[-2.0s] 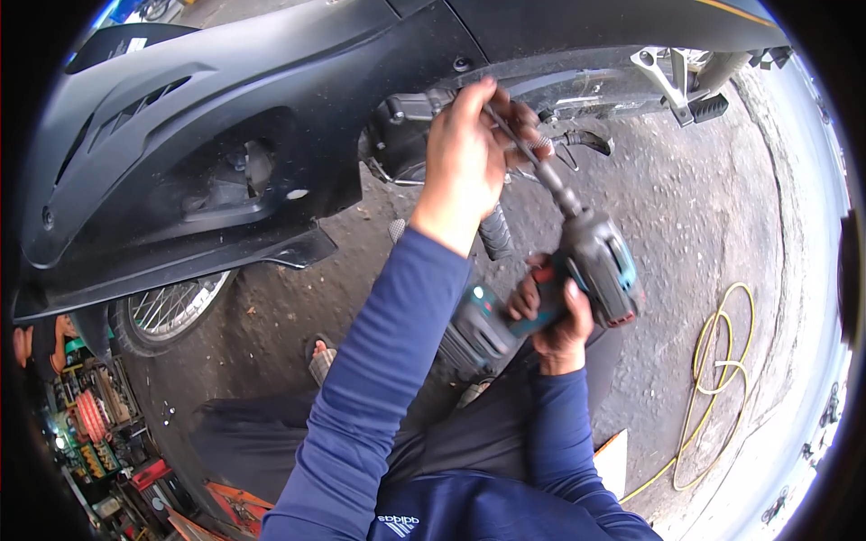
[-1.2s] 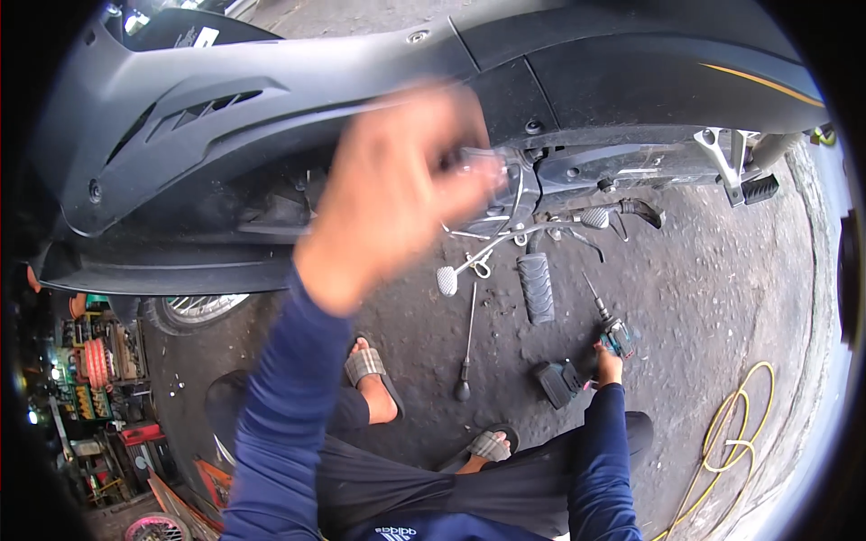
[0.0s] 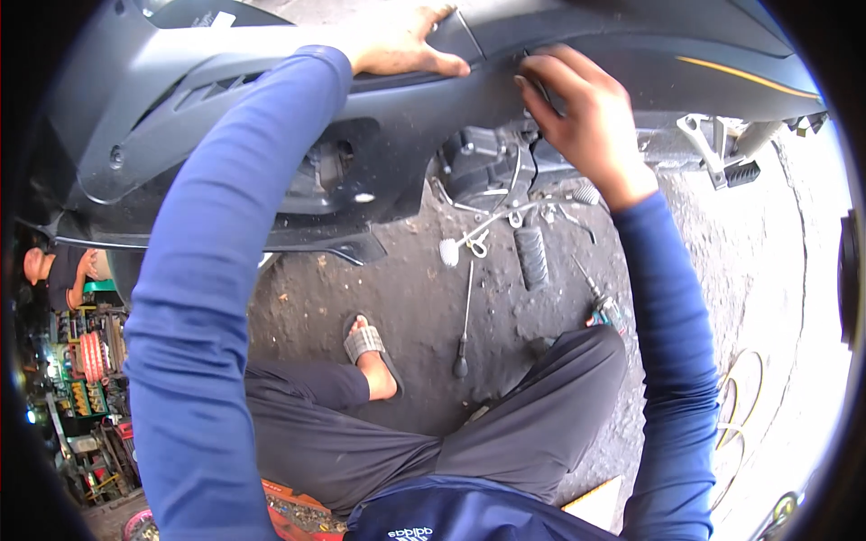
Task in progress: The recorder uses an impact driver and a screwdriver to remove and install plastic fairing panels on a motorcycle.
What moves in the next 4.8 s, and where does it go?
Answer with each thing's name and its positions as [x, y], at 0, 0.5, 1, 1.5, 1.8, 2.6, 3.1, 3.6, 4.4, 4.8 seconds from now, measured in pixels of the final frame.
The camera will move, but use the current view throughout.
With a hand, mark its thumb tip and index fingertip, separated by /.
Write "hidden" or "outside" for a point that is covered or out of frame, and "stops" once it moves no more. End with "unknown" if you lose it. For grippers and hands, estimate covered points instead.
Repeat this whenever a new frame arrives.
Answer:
left hand: [455, 63]/[441, 4] [440, 62]/[415, 10] [358, 443]/[343, 432] [265, 503]/[258, 498] outside outside outside outside outside/[531, 540] outside
right hand: [528, 89]/[535, 81] [442, 350]/[457, 342] [522, 212]/[556, 215] [521, 205]/[514, 188] [495, 207]/[493, 190] [489, 236]/[494, 221] [523, 210]/[527, 207] [479, 197]/[493, 197] [523, 220]/[533, 226] [517, 232]/[525, 236]

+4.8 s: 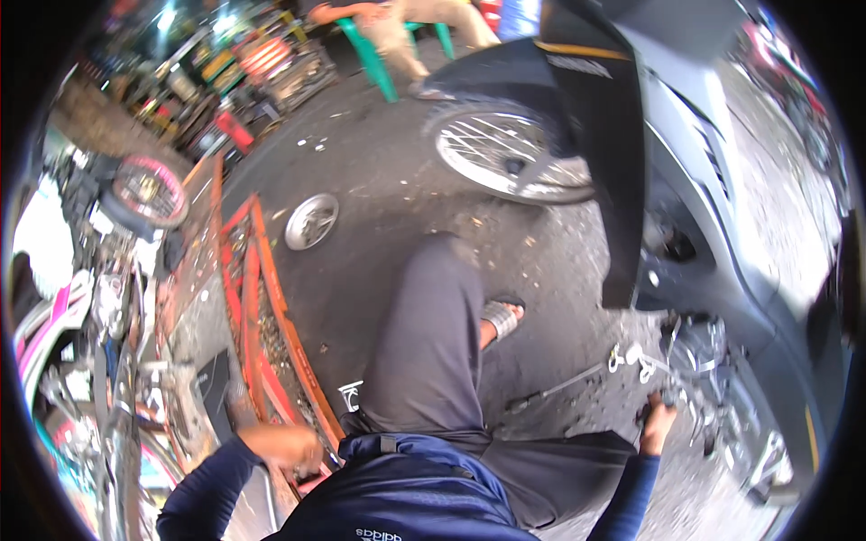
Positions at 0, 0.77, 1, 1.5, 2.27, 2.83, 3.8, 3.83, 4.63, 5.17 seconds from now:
long black-handled screwdriver: [555, 388] [555, 388] [538, 371] [536, 425] [718, 388] [701, 361] [579, 370] [558, 378] [547, 390] [547, 390]
left hand: [315, 470]/[325, 468] [748, 310]/[775, 269] [747, 289]/[769, 252] [739, 279]/[771, 253] [743, 281]/[774, 255] [734, 276]/[771, 254] [736, 276]/[772, 246] [737, 277]/[775, 249] [728, 270]/[759, 233] [727, 271]/[751, 231]
right hand: [653, 391]/[653, 398] [623, 404]/[622, 406] [513, 395]/[522, 409] [533, 441]/[532, 443] [663, 442]/[698, 423] [643, 407]/[678, 393] [554, 414]/[559, 404] [535, 425]/[542, 414] [781, 251]/[782, 266] [775, 246]/[776, 263]

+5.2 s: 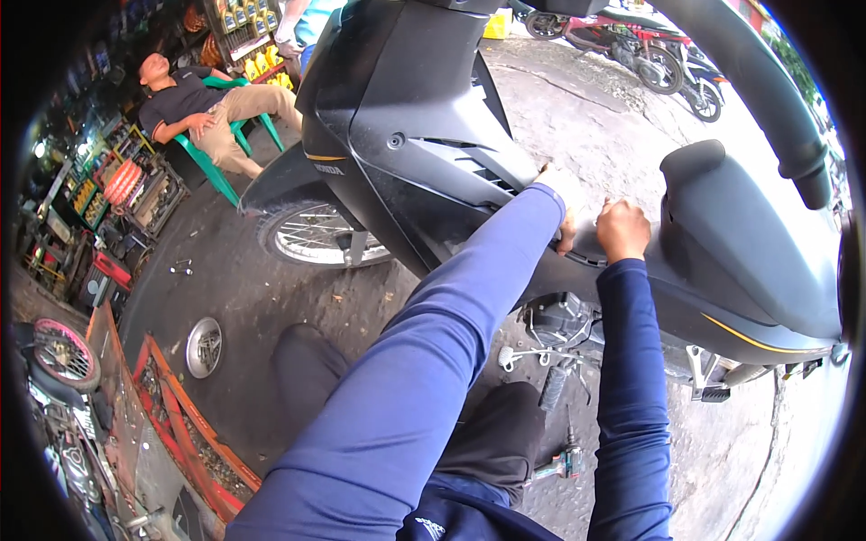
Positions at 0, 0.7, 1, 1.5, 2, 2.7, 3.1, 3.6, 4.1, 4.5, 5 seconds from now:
gray vented center fairing cover: [463, 142] [463, 142] [463, 142] [463, 142] [463, 142] [486, 148] [475, 154] [480, 152] [488, 154] [505, 156] [559, 124]
motorcycle handlebar with gray cowl: [514, 8] [514, 8] outside outside outside outside stops
left hand: [559, 252]/[576, 202] [572, 255]/[582, 232] [776, 168]/[797, 152] unknown
right hand: [606, 202]/[615, 215] [604, 201]/[615, 209] [601, 201]/[603, 208] [585, 194]/[586, 200] [506, 70]/[506, 77] [474, 111]/[476, 134] [467, 111]/[483, 139] [478, 126]/[489, 139] [481, 111]/[495, 145] [485, 102]/[486, 134] [509, 108]/[513, 133]

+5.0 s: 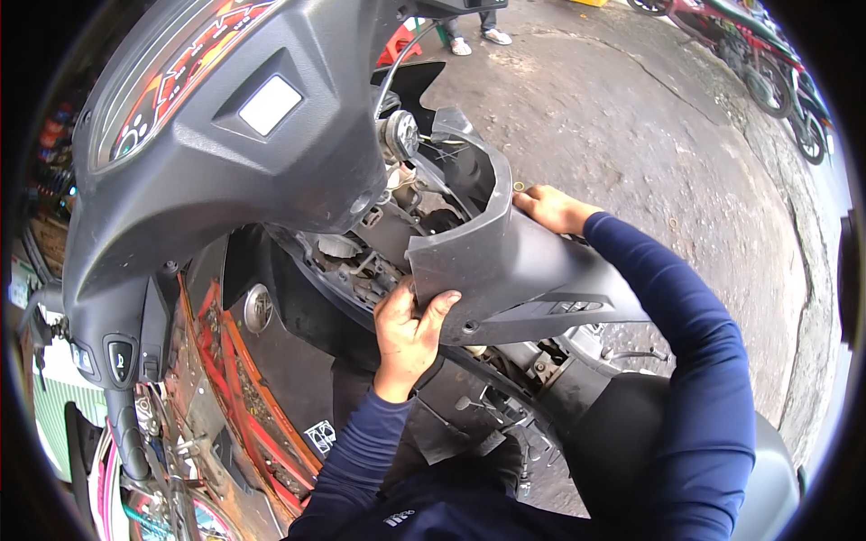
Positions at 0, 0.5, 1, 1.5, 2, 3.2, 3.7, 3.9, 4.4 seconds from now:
gray vented center fairing cover: [528, 270] [617, 233] [570, 272] [574, 254] [563, 220] [572, 232] [583, 225] [580, 223] [569, 230]
left hand: [457, 293]/[441, 280] [491, 295]/[485, 275] [497, 266]/[497, 241] [523, 235]/[519, 207] [439, 172]/[432, 159] [448, 161]/[448, 165] [492, 202]/[486, 200] [480, 204]/[475, 203] [518, 352]/[509, 313]
right hand: [511, 194]/[524, 209] [630, 129]/[677, 150] [588, 220]/[618, 189] [493, 148]/[511, 139] [535, 129]/[531, 112] [554, 143]/[556, 137] [543, 146]/[559, 135] [553, 154]/[541, 139] [559, 168]/[553, 154]

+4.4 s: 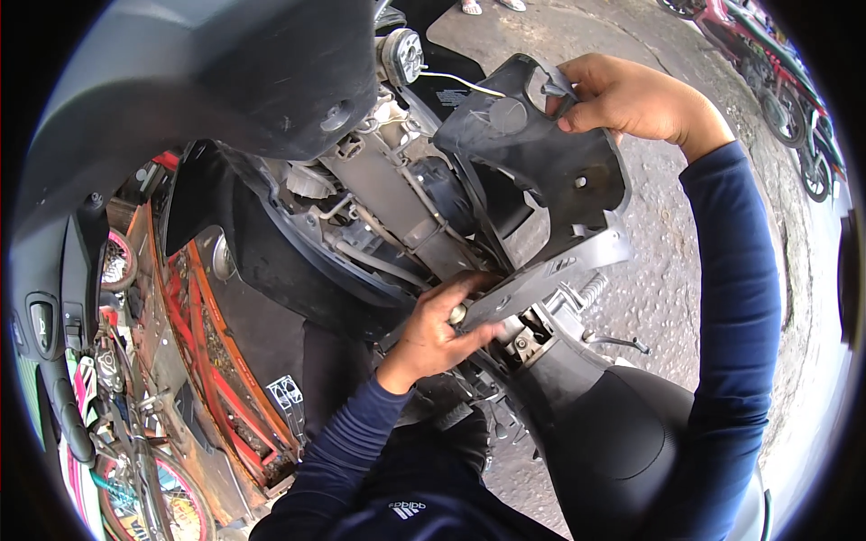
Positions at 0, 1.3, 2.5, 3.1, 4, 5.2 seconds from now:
gray vented center fairing cover: [568, 196] [497, 271] stops
large black Honda side fairing with yellow stripe: [298, 277] [298, 277] [355, 325] [318, 287] [244, 211] [288, 179]
left hand: [500, 324]/[494, 279] [211, 485]/[203, 469] [262, 136]/[284, 117] [267, 96]/[292, 94] [314, 59]/[338, 66] [259, 149]/[293, 80]
right hand: [573, 123]/[565, 108] outside [536, 403]/[533, 388] [274, 316]/[306, 278] [295, 314]/[343, 307] [325, 356]/[352, 356]

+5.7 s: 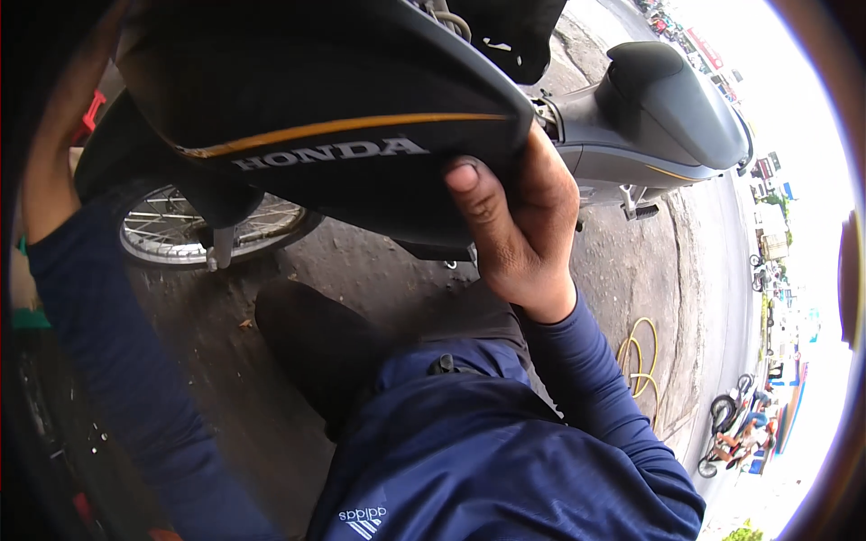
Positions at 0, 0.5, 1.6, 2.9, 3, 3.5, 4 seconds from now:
large black Honda side fairing with yellow stripe: [365, 142] [336, 156] [323, 207] [471, 206] [494, 219] [517, 235] [541, 290]
right hand: [450, 164]/[463, 137] [438, 243]/[466, 215] [377, 125]/[397, 82] [567, 160]/[546, 172] [573, 157]/[549, 173] [570, 153]/[561, 182] [601, 193]/[570, 201]

